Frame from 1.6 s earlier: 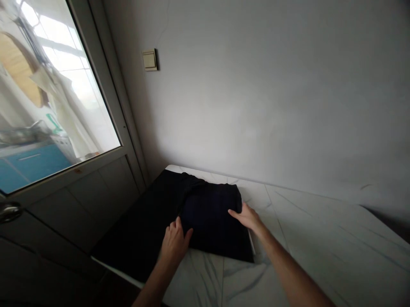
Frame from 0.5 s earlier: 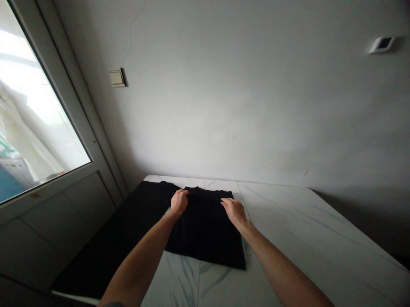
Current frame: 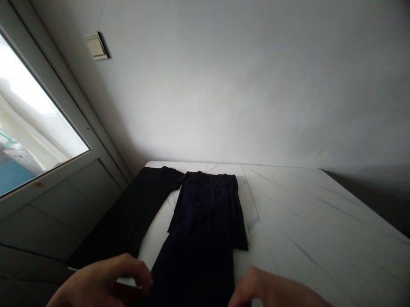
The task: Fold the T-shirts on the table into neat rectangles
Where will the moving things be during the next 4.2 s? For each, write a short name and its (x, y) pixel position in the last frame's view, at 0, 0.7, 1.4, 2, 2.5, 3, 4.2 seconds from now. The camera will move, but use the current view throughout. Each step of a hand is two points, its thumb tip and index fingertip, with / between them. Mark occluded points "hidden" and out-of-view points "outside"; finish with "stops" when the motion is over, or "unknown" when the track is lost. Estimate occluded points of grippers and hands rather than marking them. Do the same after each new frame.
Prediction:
navy purple T-shirt: (200, 243) (201, 241) (194, 242) (192, 242) (154, 230) (106, 214) (125, 217)
left hand: (135, 287)/(140, 267) (186, 208)/(191, 203) (189, 201)/(191, 197) (177, 256)/(182, 246) (142, 287)/(145, 270) (54, 228)/(61, 231) (128, 268)/(137, 258)
right hand: outside (238, 205)/(234, 206) (197, 198)/(187, 191) (202, 181)/(197, 177) (195, 161)/(196, 157) (133, 152)/(131, 151) (182, 173)/(183, 171)

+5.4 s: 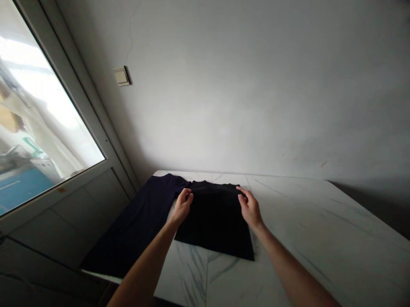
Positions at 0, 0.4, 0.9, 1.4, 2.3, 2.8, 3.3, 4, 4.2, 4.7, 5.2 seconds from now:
black T-shirt with white tag: (215, 220) (211, 249) (211, 249) (211, 242) (210, 241) (167, 229) (131, 219) (137, 229) (137, 229) (132, 226) (127, 223)
left hand: (191, 195)/(191, 196) (184, 226)/(185, 231) (193, 227)/(201, 214) (184, 212)/(182, 203) (186, 259)/(188, 230) unknown
right hand: (240, 194)/(235, 190) (244, 248)/(237, 253) (222, 218)/(216, 218) (267, 214)/(263, 208) (202, 183)/(203, 177) unknown

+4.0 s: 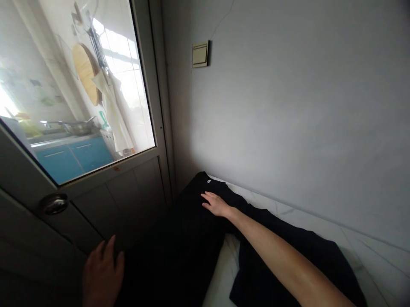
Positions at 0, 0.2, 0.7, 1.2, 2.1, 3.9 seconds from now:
black T-shirt with white tag: (179, 247) (179, 247) (182, 249) (186, 258) (220, 304) (220, 304)
black T-shirt with collar stripe: (291, 269) (291, 269) (291, 269) (291, 269) outside outside
left hand: (125, 249)/(120, 236) (171, 260)/(171, 241) (207, 275)/(201, 247) (204, 272)/(199, 247) (254, 224)/(251, 224) (245, 248)/(240, 247)
right hand: (204, 204)/(202, 195) (222, 203)/(221, 194) (256, 222)/(253, 224) (245, 196)/(243, 191) (342, 263)/(338, 259) outside

